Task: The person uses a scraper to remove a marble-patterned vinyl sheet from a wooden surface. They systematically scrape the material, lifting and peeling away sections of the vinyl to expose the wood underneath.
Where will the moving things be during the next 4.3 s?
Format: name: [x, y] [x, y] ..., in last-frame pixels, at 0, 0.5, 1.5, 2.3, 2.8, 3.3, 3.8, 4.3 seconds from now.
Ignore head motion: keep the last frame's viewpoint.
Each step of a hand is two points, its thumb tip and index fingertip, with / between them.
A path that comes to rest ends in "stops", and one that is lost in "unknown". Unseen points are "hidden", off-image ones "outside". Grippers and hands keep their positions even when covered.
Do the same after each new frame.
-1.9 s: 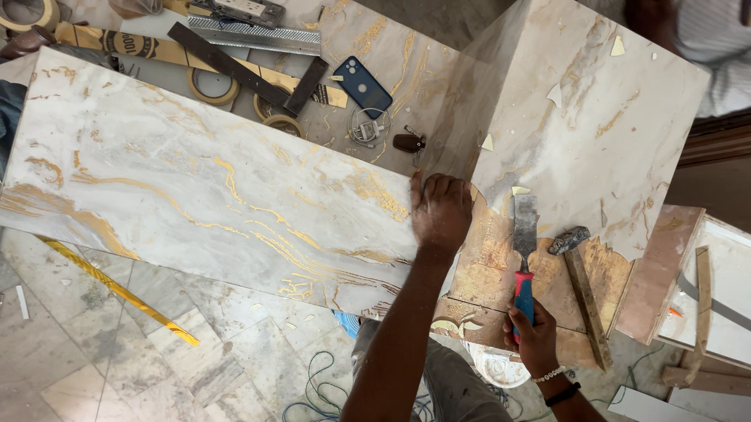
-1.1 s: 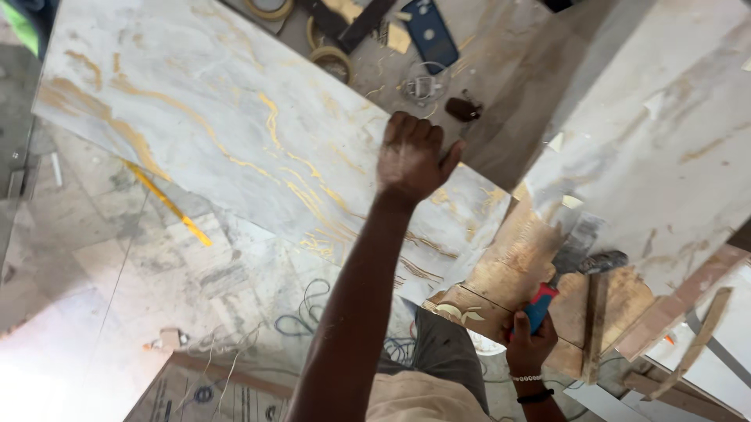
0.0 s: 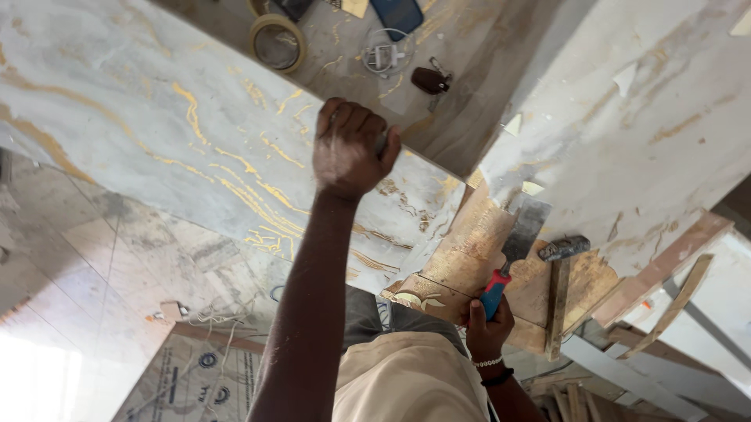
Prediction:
chisel with blue and red handle: [506, 268] [468, 272] [450, 250] [441, 251] [436, 228] [427, 221] [435, 221] [428, 215]
left hand: [396, 126]/[380, 131] [404, 128]/[391, 132] [400, 122]/[387, 127] [369, 347]/[336, 260] [250, 372]/[214, 288] [241, 359]/[210, 281] [357, 293]/[315, 222] [368, 295]/[330, 239]
right hand: [476, 298]/[478, 296] [445, 312]/[447, 292] [432, 278]/[417, 261] [446, 249]/[422, 254] [431, 235]/[404, 238] [423, 229]/[400, 228] [433, 223]/[409, 222] [425, 228]/[406, 227]

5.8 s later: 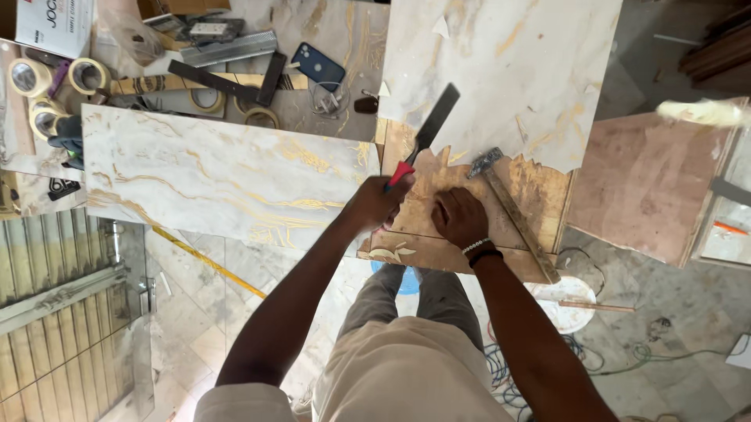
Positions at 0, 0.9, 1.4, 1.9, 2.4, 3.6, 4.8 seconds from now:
chisel with blue and red handle: [413, 157] [404, 204] [402, 201] [411, 202] [415, 194] [451, 134] [427, 204]
left hand: [408, 183]/[394, 208] [367, 203]/[386, 222] [283, 295]/[278, 265] [367, 246]/[333, 213] [414, 248]/[371, 203] [442, 168]/[430, 192] [396, 254]/[391, 233]
right hand: [437, 205]/[439, 200] [419, 212]/[418, 209] [383, 228]/[378, 229] [396, 223]/[397, 230] [402, 223]/[399, 223] [445, 215]/[449, 213] [410, 241]/[402, 244]

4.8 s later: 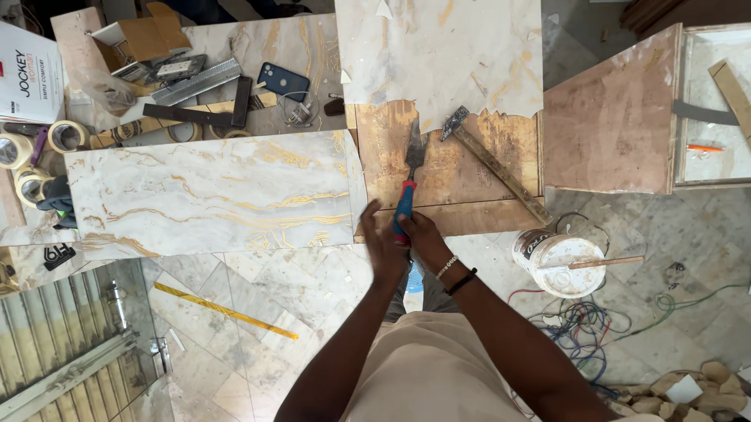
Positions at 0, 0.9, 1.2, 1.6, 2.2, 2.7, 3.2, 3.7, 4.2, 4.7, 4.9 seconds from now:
chisel with blue and red handle: [411, 178] [411, 173] [414, 164] [412, 161] [408, 157] [405, 149] [406, 151] [412, 157] [456, 96] [448, 180] [463, 174]
hammer with wooden handle: [495, 166] [495, 166] [495, 166] [495, 166] [485, 155] [511, 182] [461, 191] stops
left hand: [389, 224]/[381, 209] [350, 265]/[321, 238] [416, 205]/[374, 171] [413, 196]/[396, 183] [419, 175]/[408, 192] [414, 165]/[402, 181] [412, 174]/[405, 184] [414, 180]/[417, 188] [456, 147]/[455, 145] [460, 216]/[455, 199] [476, 211]/[468, 203]
right hand: [403, 216]/[397, 223] [408, 202]/[402, 210] [413, 201]/[406, 210] [420, 207]/[413, 204] [484, 161]/[493, 143] [516, 202]/[519, 190] [461, 200]/[464, 179] [411, 164]/[398, 175] [454, 138]/[446, 141] [454, 203]/[442, 199] [475, 197]/[461, 195]

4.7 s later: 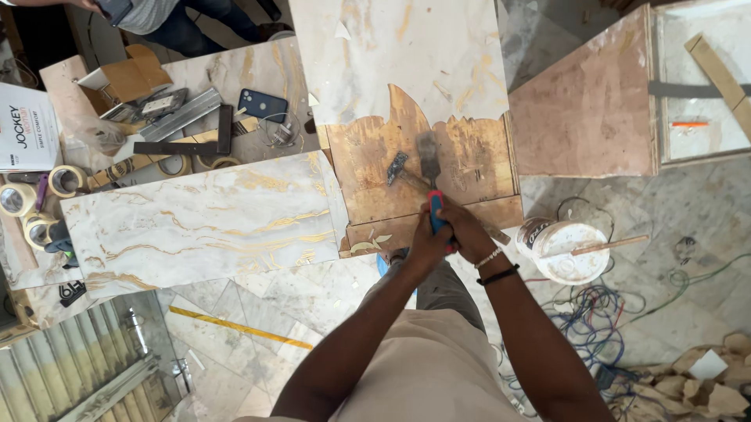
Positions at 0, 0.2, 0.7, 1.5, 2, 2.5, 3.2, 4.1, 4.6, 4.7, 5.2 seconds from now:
chisel with blue and red handle: [434, 190] [449, 182] [466, 182] [443, 141] [485, 181] [478, 177] [474, 187] [490, 186] [485, 173] [486, 176] [501, 179]
left hand: [449, 225]/[443, 208] [466, 218]/[459, 210] [478, 196]/[485, 203] [451, 157]/[463, 167] [496, 191]/[501, 204] [486, 180]/[493, 191] [483, 187]/[488, 200] [502, 191]/[506, 210] [492, 181]/[495, 199] [497, 175]/[501, 194] [511, 184]/[512, 203]
right hand: [442, 212]/[431, 209] [462, 205]/[449, 204] [573, 242]/[569, 211] [514, 207]/[515, 182] [551, 223]/[545, 189] [529, 217]/[533, 180] [525, 224]/[521, 194] [636, 316]/[614, 269] [528, 211]/[531, 182] [538, 228]/[532, 194] [642, 333]/[634, 290]

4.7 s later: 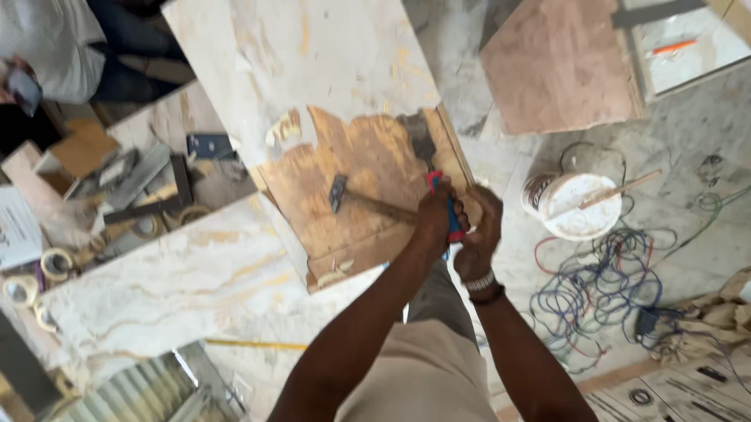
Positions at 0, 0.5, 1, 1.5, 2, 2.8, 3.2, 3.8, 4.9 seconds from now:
chisel with blue and red handle: [433, 175] [448, 175] [451, 178] [449, 174] [454, 172] [431, 145] [437, 174] [432, 175] [438, 155]
left hand: [444, 171]/[453, 190] [460, 178]/[465, 198] [458, 173]/[466, 193] [453, 165]/[463, 186] [454, 167]/[467, 187] [423, 154]/[448, 175] [431, 175]/[453, 194] [428, 173]/[446, 192] [430, 150]/[453, 166]
right hand: [475, 236]/[474, 191] [608, 330]/[602, 275] [489, 219]/[499, 184] [489, 215]/[494, 175] [525, 229]/[530, 195] [498, 233]/[491, 210] [590, 272]/[579, 240] [494, 236]/[497, 191] [531, 227]/[526, 197]

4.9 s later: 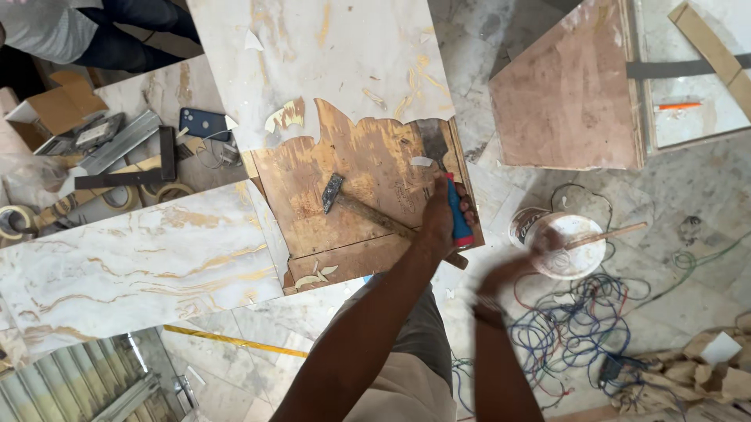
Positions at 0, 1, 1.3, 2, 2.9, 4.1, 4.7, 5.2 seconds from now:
chisel with blue and red handle: [446, 177] [447, 169] [450, 175] [405, 67] [433, 197] [397, 184] [395, 162] [390, 166]
large torn vinyl piece with cream backing: hidden hidden hidden [340, 131] [321, 154] [213, 301] stops
left hand: [438, 171]/[459, 190] [466, 163]/[461, 182] [459, 161]/[460, 172] [429, 62]/[439, 83] [341, 165]/[326, 150] [410, 181]/[426, 191] [403, 169]/[416, 183] [395, 166]/[406, 178]
right hand: [534, 263]/[531, 231] [570, 283]/[561, 251] [515, 201]/[516, 176] [449, 149]/[456, 118] [450, 244]/[447, 229] [411, 215]/[407, 195] [423, 220]/[429, 193] [408, 229]/[410, 197]

